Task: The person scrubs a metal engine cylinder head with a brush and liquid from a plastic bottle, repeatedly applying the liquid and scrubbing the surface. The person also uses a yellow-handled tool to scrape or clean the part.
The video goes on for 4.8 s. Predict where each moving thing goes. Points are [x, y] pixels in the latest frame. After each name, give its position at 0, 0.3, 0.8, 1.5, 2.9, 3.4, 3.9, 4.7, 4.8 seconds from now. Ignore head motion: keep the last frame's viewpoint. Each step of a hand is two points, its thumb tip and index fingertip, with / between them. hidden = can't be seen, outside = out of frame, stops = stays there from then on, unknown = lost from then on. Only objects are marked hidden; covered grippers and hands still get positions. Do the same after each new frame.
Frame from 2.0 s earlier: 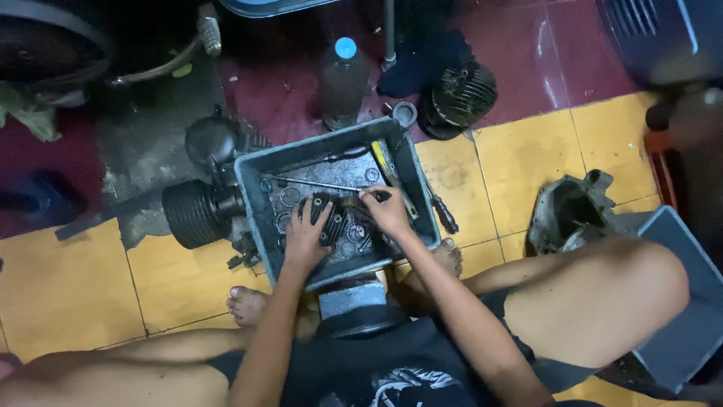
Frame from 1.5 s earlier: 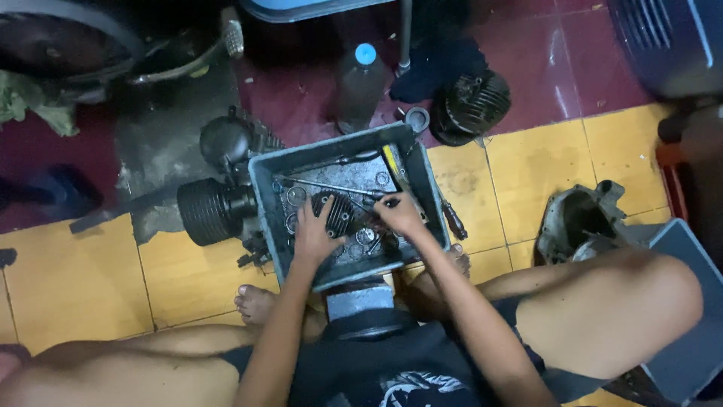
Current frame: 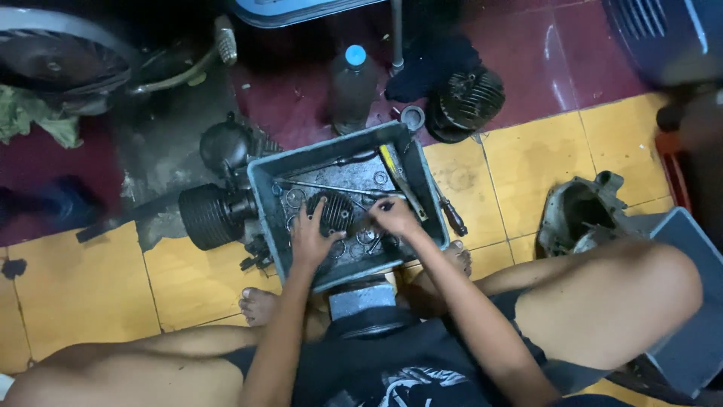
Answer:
right hand: [366, 212]/[364, 214] [367, 208]/[365, 209] [372, 196]/[371, 199] [372, 199]/[370, 200] [364, 200]/[364, 199] [367, 188]/[367, 189] [360, 205]/[360, 210] [362, 203]/[358, 205] [359, 209]/[361, 216]

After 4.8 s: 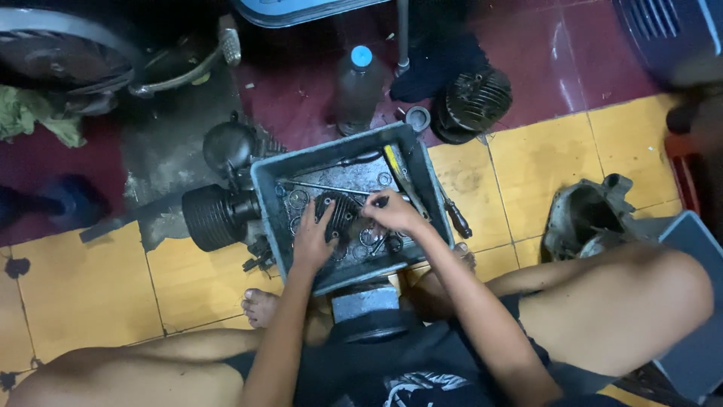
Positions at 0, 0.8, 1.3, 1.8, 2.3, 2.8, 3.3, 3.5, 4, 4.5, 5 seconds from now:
plastic bottle with blue cap: [359, 90] [359, 90] [359, 90] [359, 90] [359, 90] [359, 90] [359, 90] [359, 90] [359, 90] [359, 90] [345, 97]
dark scrubbing brush: [371, 207] [364, 208] [359, 206] [354, 210] [336, 235] [335, 233] [336, 229] [339, 234] [372, 204] [356, 226] [356, 226]
left hand: [337, 240]/[333, 200] [340, 240]/[313, 202] [340, 241]/[308, 210] [343, 240]/[307, 210] [328, 250]/[298, 216] [325, 249]/[305, 221] [325, 246]/[305, 216] [326, 247]/[306, 218] [328, 246]/[303, 210] [336, 233]/[304, 208] [303, 203]/[285, 194]
right hand: [363, 211]/[365, 219] [353, 207]/[351, 206] [350, 203]/[349, 202] [348, 210]/[342, 209] [336, 242]/[338, 239] [332, 238]/[332, 235] [334, 236]/[337, 234] [338, 243]/[342, 240] [365, 205]/[368, 206] [350, 127]/[408, 73] [337, 131]/[350, 66]

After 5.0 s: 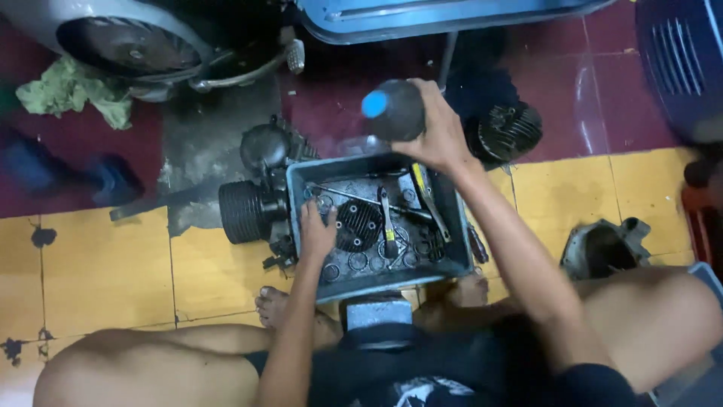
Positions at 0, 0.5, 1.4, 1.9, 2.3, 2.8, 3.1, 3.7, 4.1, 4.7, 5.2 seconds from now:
plastic bottle with blue cap: [394, 112] [468, 203] [449, 207] [446, 198] [427, 89] [397, 100] stops
dark scrubbing brush: [387, 224] [387, 224] [387, 224] [387, 224] [387, 224] [387, 224] [388, 222] [394, 183] [355, 230] [361, 241] [357, 230]
left hand: [333, 207]/[315, 197] [333, 229]/[322, 212] [329, 228]/[321, 216] [334, 230]/[326, 217] [370, 248]/[342, 208] [368, 250]/[352, 213] [368, 250]/[346, 207] [363, 250]/[332, 216] [355, 253]/[332, 222] stops
right hand: [383, 142]/[404, 84] [415, 214]/[406, 202] [398, 215]/[387, 209] [423, 230]/[400, 181] [406, 123]/[443, 54] [376, 119]/[427, 69] [385, 202]/[398, 201] [388, 184]/[389, 175] [354, 233]/[353, 229] [363, 250]/[364, 247] [351, 233]/[351, 223]

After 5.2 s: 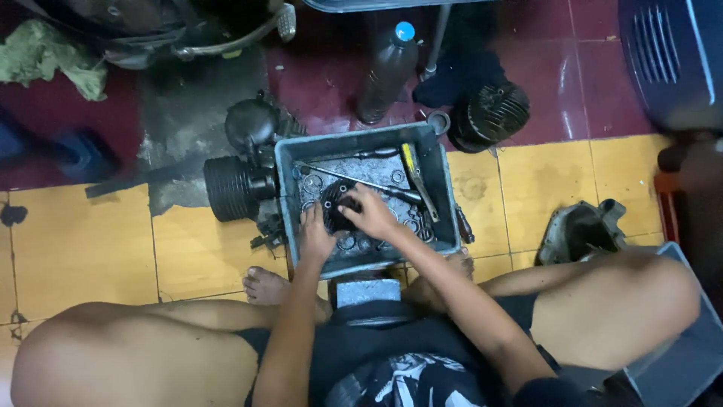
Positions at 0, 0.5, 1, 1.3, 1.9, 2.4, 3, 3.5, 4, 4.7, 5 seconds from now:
dark scrubbing brush: [347, 206] [356, 199] [357, 205] [348, 208] [345, 211] [348, 216] [353, 211] [354, 214] [360, 214] [353, 207] [343, 221]
left hand: [338, 233]/[318, 202] [343, 233]/[319, 202] [350, 233]/[324, 199] [338, 222]/[317, 204] [314, 198]/[318, 199] [323, 203]/[323, 196] stops
right hand: [340, 212]/[339, 201] [347, 205]/[344, 198] [349, 208]/[349, 208] [343, 220]/[342, 211] [339, 223]/[343, 224] [344, 231]/[347, 229] [347, 225]/[347, 220] [347, 227]/[347, 228] [351, 223]/[350, 220] [348, 216]/[344, 210] [336, 234]/[330, 226]

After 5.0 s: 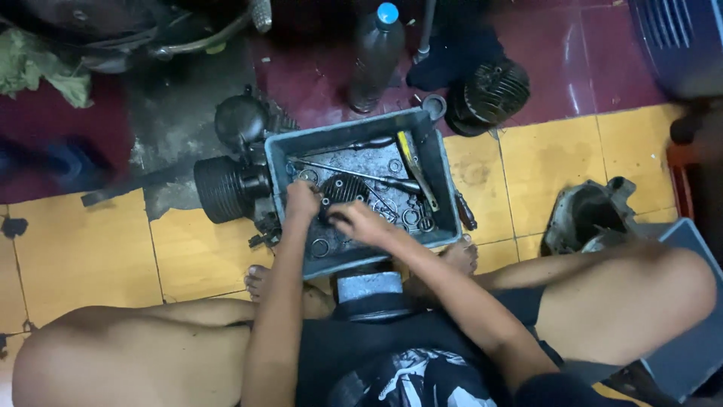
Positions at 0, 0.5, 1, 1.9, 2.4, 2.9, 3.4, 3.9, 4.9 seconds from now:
dark scrubbing brush: [337, 217] [337, 219] [336, 224] [341, 216] [332, 246] [347, 220] [349, 258] [351, 241] [364, 221]
right hand: [333, 229]/[326, 221] [344, 231]/[338, 224] [341, 245]/[333, 236] [343, 239]/[335, 231] [338, 261]/[327, 250] [350, 231]/[344, 222] [351, 268]/[342, 262] [360, 254]/[348, 247] [366, 233]/[360, 228]

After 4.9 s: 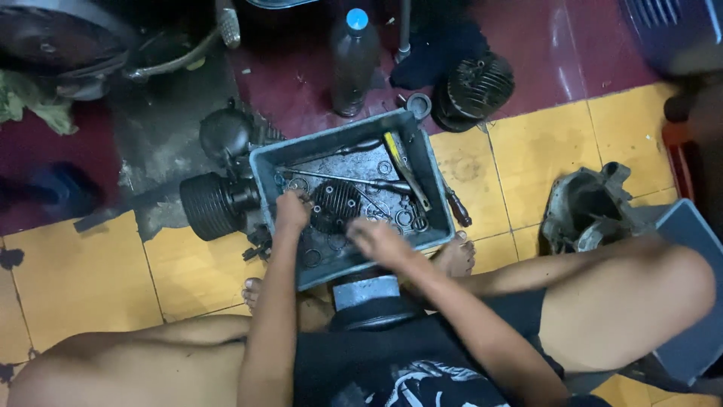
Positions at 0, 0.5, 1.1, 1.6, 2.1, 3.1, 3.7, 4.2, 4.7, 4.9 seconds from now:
dark scrubbing brush: [352, 230] [366, 210] [349, 226] [334, 251] [343, 236] [346, 246] [370, 218] [368, 218] [358, 222] [364, 189]
right hand: [356, 241]/[349, 237] [365, 213]/[360, 206] [352, 241]/[347, 235] [330, 259]/[330, 254] [342, 241]/[342, 236] [346, 255]/[341, 246] [366, 215]/[363, 214] [363, 222]/[361, 216] [353, 230]/[349, 226] [368, 206]/[365, 201]

